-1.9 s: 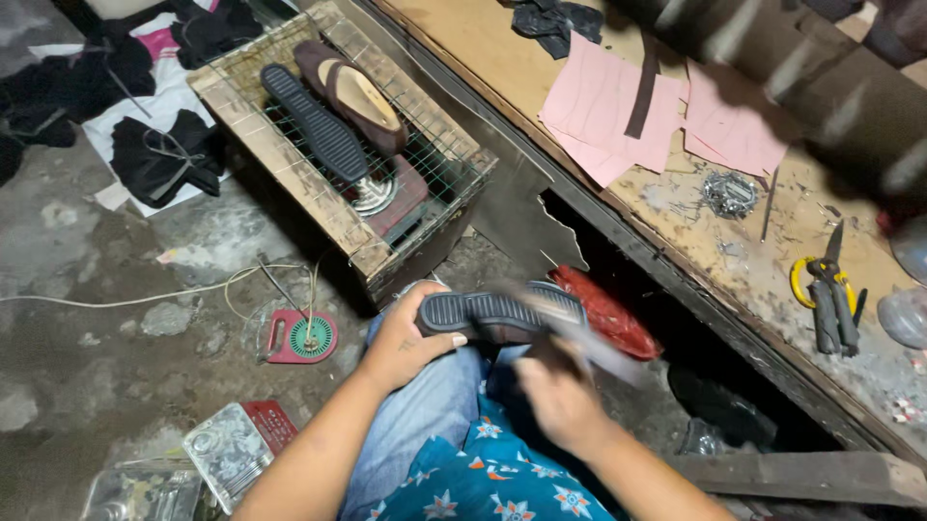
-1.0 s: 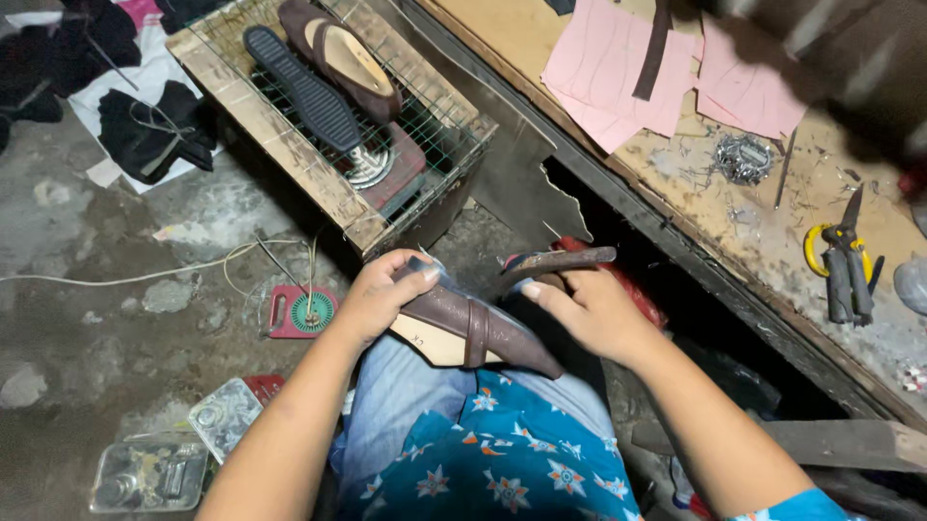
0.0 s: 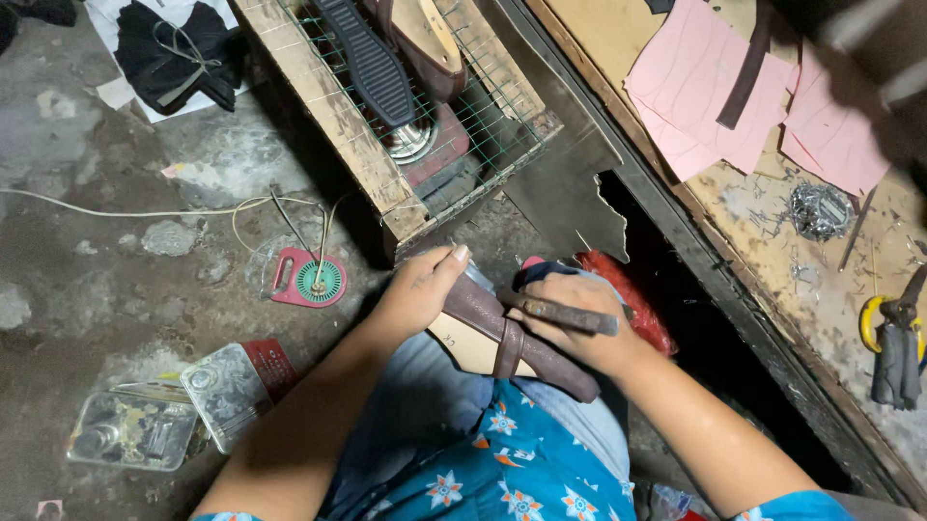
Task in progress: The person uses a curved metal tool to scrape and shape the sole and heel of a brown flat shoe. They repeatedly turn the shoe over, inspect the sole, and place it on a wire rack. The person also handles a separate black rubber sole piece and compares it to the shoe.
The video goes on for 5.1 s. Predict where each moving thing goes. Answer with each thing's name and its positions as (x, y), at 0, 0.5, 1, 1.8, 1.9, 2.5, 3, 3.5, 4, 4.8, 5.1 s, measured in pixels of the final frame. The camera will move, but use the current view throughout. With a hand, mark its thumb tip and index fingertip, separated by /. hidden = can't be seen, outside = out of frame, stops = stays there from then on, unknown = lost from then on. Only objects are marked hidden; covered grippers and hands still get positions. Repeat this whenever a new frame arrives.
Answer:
brown flat shoe with black sole: (500, 333) (455, 412) (441, 474) outside outside (466, 515) (481, 494) (501, 501) (538, 510) outside (642, 508)
curved-head hammer with wooden handle: (565, 318) (540, 375) outside outside outside outside outside (566, 429) (654, 413) outside outside
left hand: (461, 254)/(470, 270) (446, 316)/(448, 329) (451, 360)/(418, 383) (459, 398)/(420, 414) (462, 400)/(421, 413) (486, 377)/(446, 396) (500, 355)/(454, 382) (505, 357)/(473, 388) (560, 431)/(534, 409) (658, 376)/(613, 389) (654, 361)/(610, 383)
right hand: (518, 318)/(523, 301) (520, 405)/(530, 349) (493, 514)/(517, 489) outside/(489, 520) outside outside (516, 509)/(531, 493) (508, 438)/(538, 396) (624, 397)/(634, 382) outside (697, 516)/outside

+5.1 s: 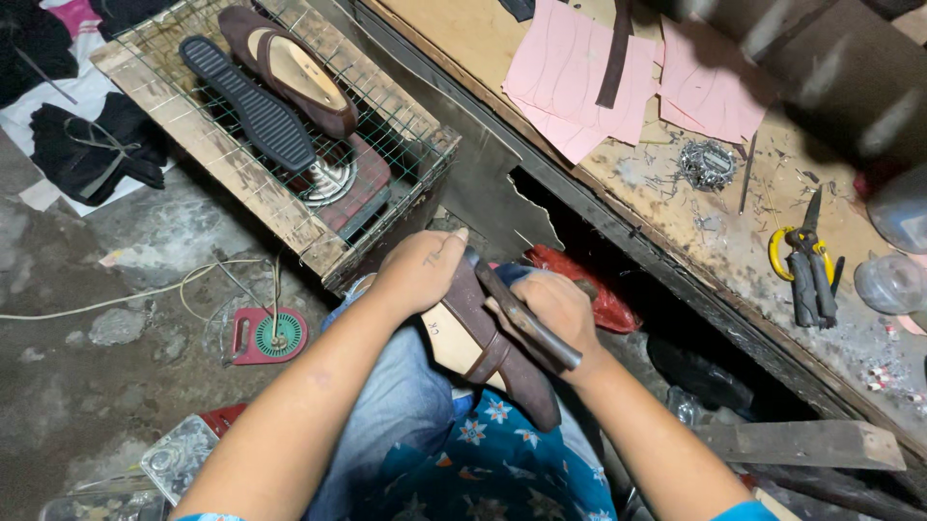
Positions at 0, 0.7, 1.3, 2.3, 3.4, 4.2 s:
brown flat shoe with black sole: (484, 336) (490, 324) (493, 311) (481, 244) (479, 277) (502, 307)
curved-head hammer with wooden handle: (533, 316) (537, 294) (568, 221) (591, 270) (603, 283) (668, 166)
left hand: (461, 233)/(453, 264) (477, 225)/(484, 248) (489, 268)/(470, 241) (401, 191)/(416, 187) (428, 260)/(430, 244) (434, 296)/(441, 284)
right hand: (491, 311)/(512, 304) (497, 292)/(521, 269) (540, 221)/(552, 212) (553, 280)/(569, 256) (564, 295)/(577, 280) (617, 154)/(635, 130)

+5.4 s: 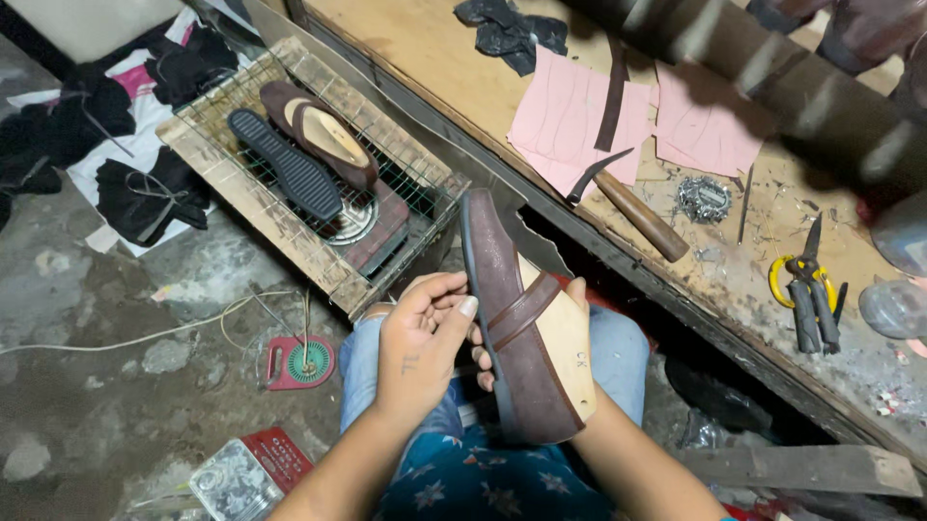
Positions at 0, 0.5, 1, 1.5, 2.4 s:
brown flat shoe with black sole: (521, 318) (475, 336) (480, 361) (469, 353) (445, 346)
left hand: (468, 308)/(467, 282) (475, 319)/(455, 264) (495, 379)/(488, 319) (494, 375)/(471, 295) (458, 297)/(402, 277)
right hand: (586, 279)/(477, 299) (492, 408)/(498, 297) (466, 422)/(477, 320) (454, 417)/(467, 331) (500, 416)/(452, 325)

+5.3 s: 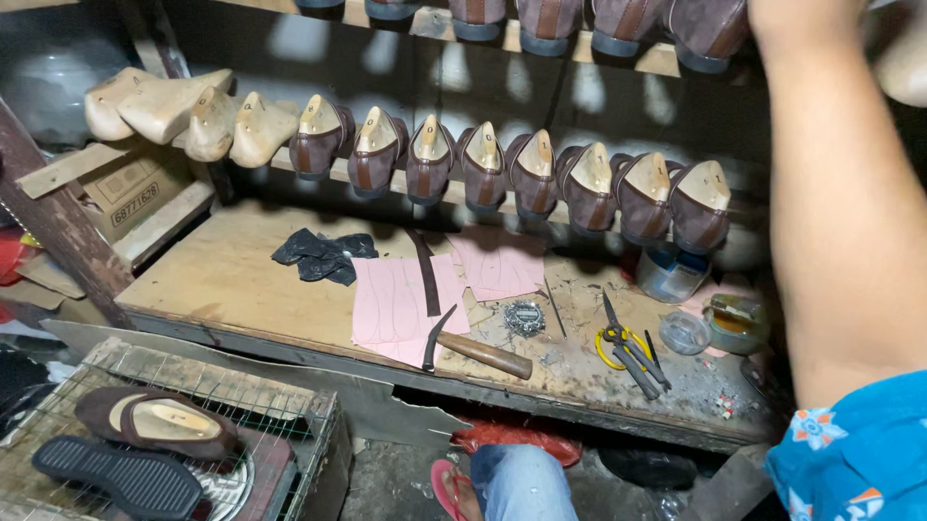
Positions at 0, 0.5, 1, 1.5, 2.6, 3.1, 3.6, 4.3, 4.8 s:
brown soleless shoe with pink underside: hidden hidden hidden outside outside outside (328, 458) outside outside
brown strap shoe on wooden last: (156, 423) (156, 423) (156, 423) (156, 423) (156, 423) (156, 423) (68, 487) (91, 454) (85, 466)

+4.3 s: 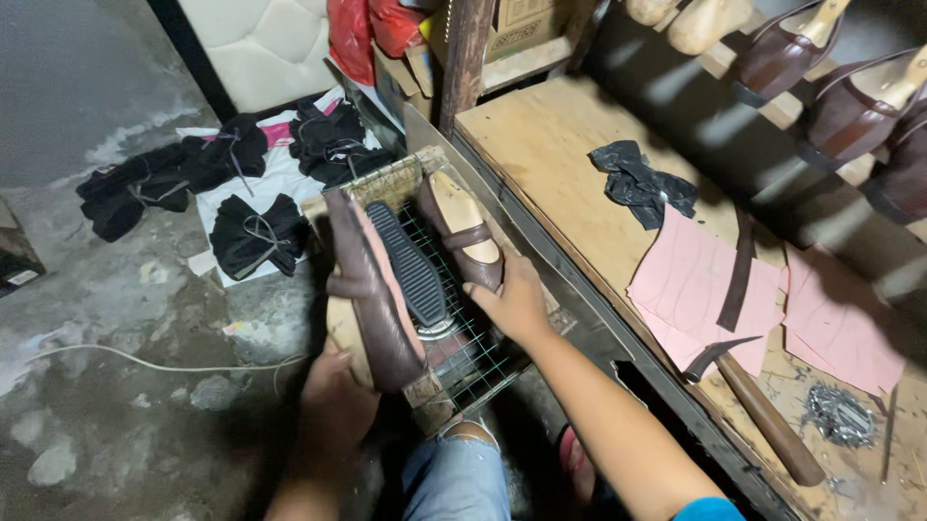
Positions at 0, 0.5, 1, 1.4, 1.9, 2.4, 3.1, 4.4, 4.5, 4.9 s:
brown soleless shoe with pink underside: (371, 297) (346, 397) (469, 402) (576, 501) outside (564, 480) (527, 505) outside outside outside
brown strap shoe on wooden last: (462, 229) (438, 229) (433, 240) stops
left hand: (341, 351)/(364, 298) (344, 426)/(348, 396) (420, 401)/(463, 395) (564, 504)/(569, 447) (607, 501)/(619, 456) (513, 416)/(528, 417) (459, 456)/(469, 429) outside/(441, 483) outside/(449, 489) outside/(476, 502)
right hand: (470, 290)/(503, 240) (445, 284)/(478, 237) (465, 482)/(478, 400) outside/(619, 489) (646, 513)/(636, 476) outside/(621, 514) outside/(594, 520) outside outside outside

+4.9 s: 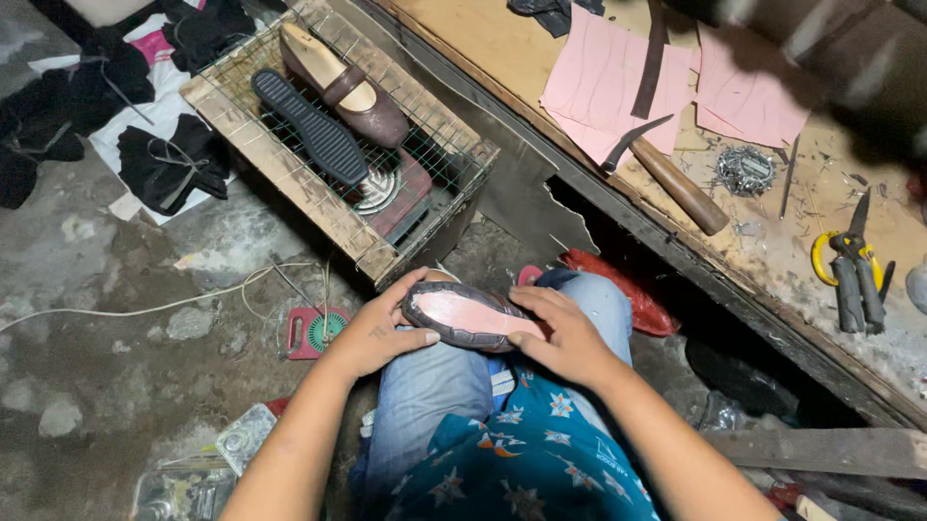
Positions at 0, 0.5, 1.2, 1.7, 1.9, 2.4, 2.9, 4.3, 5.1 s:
left hand: (435, 340)/(429, 271) (440, 338)/(436, 290) (420, 299)/(436, 284) (436, 315)/(437, 287) (440, 317)/(439, 290) (436, 315)/(431, 284) (448, 321)/(437, 293) (422, 319)/(416, 293) (428, 316)/(418, 282)
right hand: (516, 339)/(516, 298) (453, 351)/(461, 286) (451, 330)/(464, 286) (456, 322)/(460, 287) (463, 342)/(468, 284) (496, 319)/(495, 282) (498, 319)/(499, 278) (594, 318)/(601, 299) (585, 316)/(594, 292)

